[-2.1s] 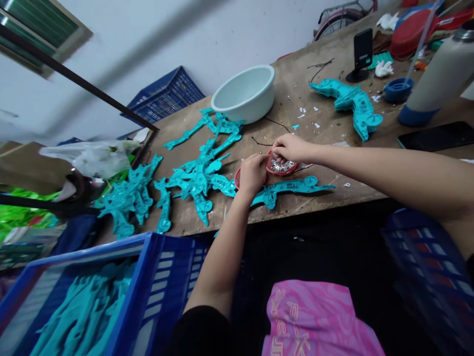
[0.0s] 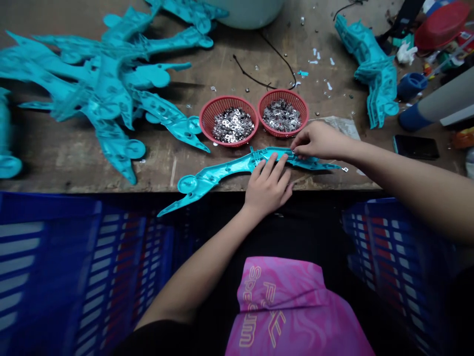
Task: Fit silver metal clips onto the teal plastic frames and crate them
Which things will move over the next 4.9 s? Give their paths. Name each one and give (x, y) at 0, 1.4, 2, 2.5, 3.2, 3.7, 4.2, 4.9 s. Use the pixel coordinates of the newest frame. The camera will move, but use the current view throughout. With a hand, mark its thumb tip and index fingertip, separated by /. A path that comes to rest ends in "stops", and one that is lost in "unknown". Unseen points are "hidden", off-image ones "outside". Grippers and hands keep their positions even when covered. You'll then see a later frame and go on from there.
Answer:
teal plastic frame: (256, 160) (268, 162) (268, 162) (276, 158) (251, 162) (252, 163) (264, 160) (252, 163)
thin metal hand tool: hidden hidden hidden hidden hidden hidden (312, 137) (298, 154)
right hand: (294, 154)/(291, 154) (295, 152)/(290, 149) (292, 130)/(276, 122) (291, 136)/(279, 138) (287, 163)/(281, 166) (286, 164)/(282, 167) (308, 120)/(308, 115) (309, 156)/(308, 154)

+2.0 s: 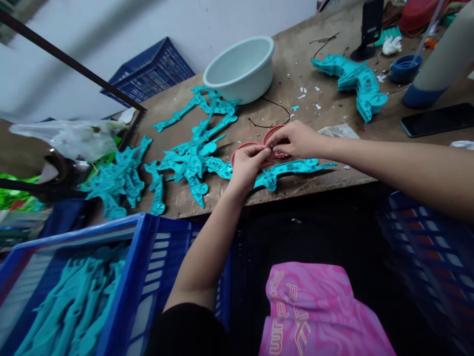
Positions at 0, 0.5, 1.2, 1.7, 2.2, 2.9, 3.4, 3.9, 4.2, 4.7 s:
thin metal hand tool: hidden hidden hidden hidden (305, 148) (298, 164) (300, 164) (295, 158) (293, 155) (285, 151)
left hand: (274, 150)/(272, 151) (281, 171)/(284, 166) (281, 189)/(289, 181) (280, 190)/(289, 180) (286, 185)/(290, 175) (286, 184)/(283, 162) (287, 182)/(286, 163) (287, 181)/(286, 165) (285, 181)/(282, 159) (285, 181)/(287, 171)
right hand: (275, 150)/(264, 149) (278, 154)/(274, 158) (288, 174)/(286, 178) (288, 175)/(288, 179) (298, 138)/(299, 134) (306, 164)/(307, 163) (307, 168)/(308, 167) (300, 166)/(302, 169) (304, 161)/(305, 155) (288, 162)/(285, 161)

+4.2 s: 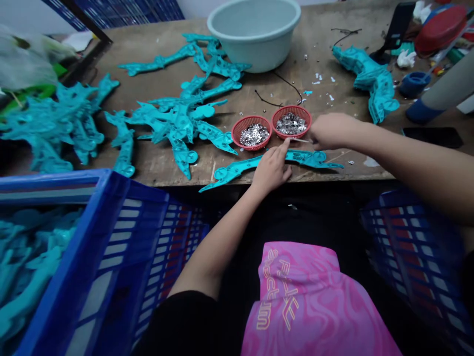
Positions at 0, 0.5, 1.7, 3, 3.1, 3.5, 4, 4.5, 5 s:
teal plastic frame: (267, 160) (266, 158) (275, 90) (333, 94) stops
teal plastic frame: hidden hidden hidden (256, 104) (277, 142) (278, 159) (270, 166) (268, 167) (269, 162)
thin metal hand tool: (301, 140) (297, 134) (319, 140) stops
left hand: (289, 166)/(291, 142) (289, 166)/(292, 156) (241, 151)/(241, 134) (301, 163)/(337, 157) (324, 198)/(360, 201) (319, 177)/(334, 167) (282, 171)/(285, 157) (279, 168)/(286, 160) (252, 136)/(256, 135)
right hand: (313, 149)/(315, 143) (299, 146)/(294, 145) (312, 114)/(309, 84) unknown

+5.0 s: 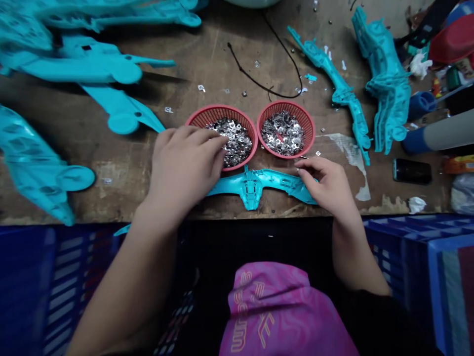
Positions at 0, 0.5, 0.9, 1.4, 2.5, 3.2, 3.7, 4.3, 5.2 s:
teal plastic frame: (250, 186) (250, 186) (253, 186) (255, 195) (255, 195) (240, 184) (239, 185) (244, 186) (240, 185)
thin metal hand tool: (322, 169) (322, 169) (322, 169) (322, 169) (322, 169) hidden hidden (317, 174) (338, 186)
small silver metal clip: hidden hidden (255, 168) (262, 175) (266, 181) (278, 176) (278, 178) hidden hidden
left hand: (228, 154)/(234, 148) (236, 142)/(228, 148) (253, 168)/(250, 163) (263, 176)/(259, 169) (266, 184)/(266, 170) (271, 198)/(281, 186) (271, 198)/(283, 184) stops
right hand: (301, 171)/(293, 169) (298, 182)/(289, 182) (294, 182)/(288, 182) (279, 182)/(268, 167) (267, 185)/(264, 184) (287, 180)/(278, 186) (289, 180)/(279, 184) (314, 174)/(306, 171) (288, 175)/(283, 177)

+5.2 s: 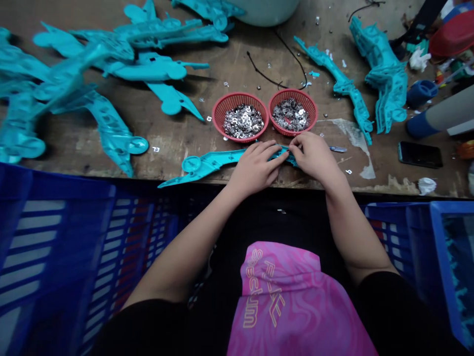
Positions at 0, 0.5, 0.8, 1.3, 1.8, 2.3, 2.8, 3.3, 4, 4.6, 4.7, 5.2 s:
right hand: (292, 147)/(288, 151) (288, 148)/(284, 150) (286, 154)/(279, 156) (290, 151)/(283, 154) (295, 143)/(293, 141) (296, 145)/(293, 144) (294, 144)/(296, 142) (293, 144)/(297, 143) (293, 151)/(296, 149) (293, 149)/(299, 146) stops

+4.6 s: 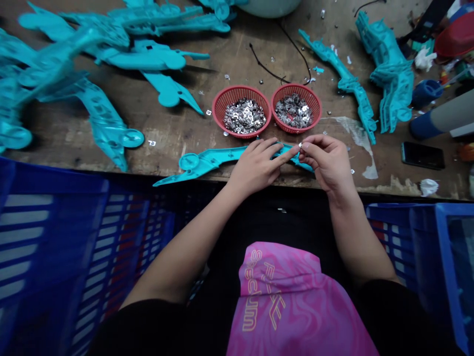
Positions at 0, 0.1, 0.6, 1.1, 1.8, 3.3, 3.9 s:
thin metal hand tool: (341, 148) (341, 148) (341, 148) (341, 148) (341, 148) hidden (326, 144)
left hand: (277, 165)/(299, 149) (277, 166)/(299, 149) (276, 167)/(299, 150) (276, 166)/(297, 151) (276, 166)/(295, 148) (277, 165)/(286, 158) (277, 166)/(289, 155)
right hand: (297, 145)/(304, 143) (297, 145)/(304, 143) (299, 147)/(304, 146) (299, 150)/(300, 149) (298, 147)/(300, 146) (289, 149)/(283, 155) (334, 147)/(328, 147)

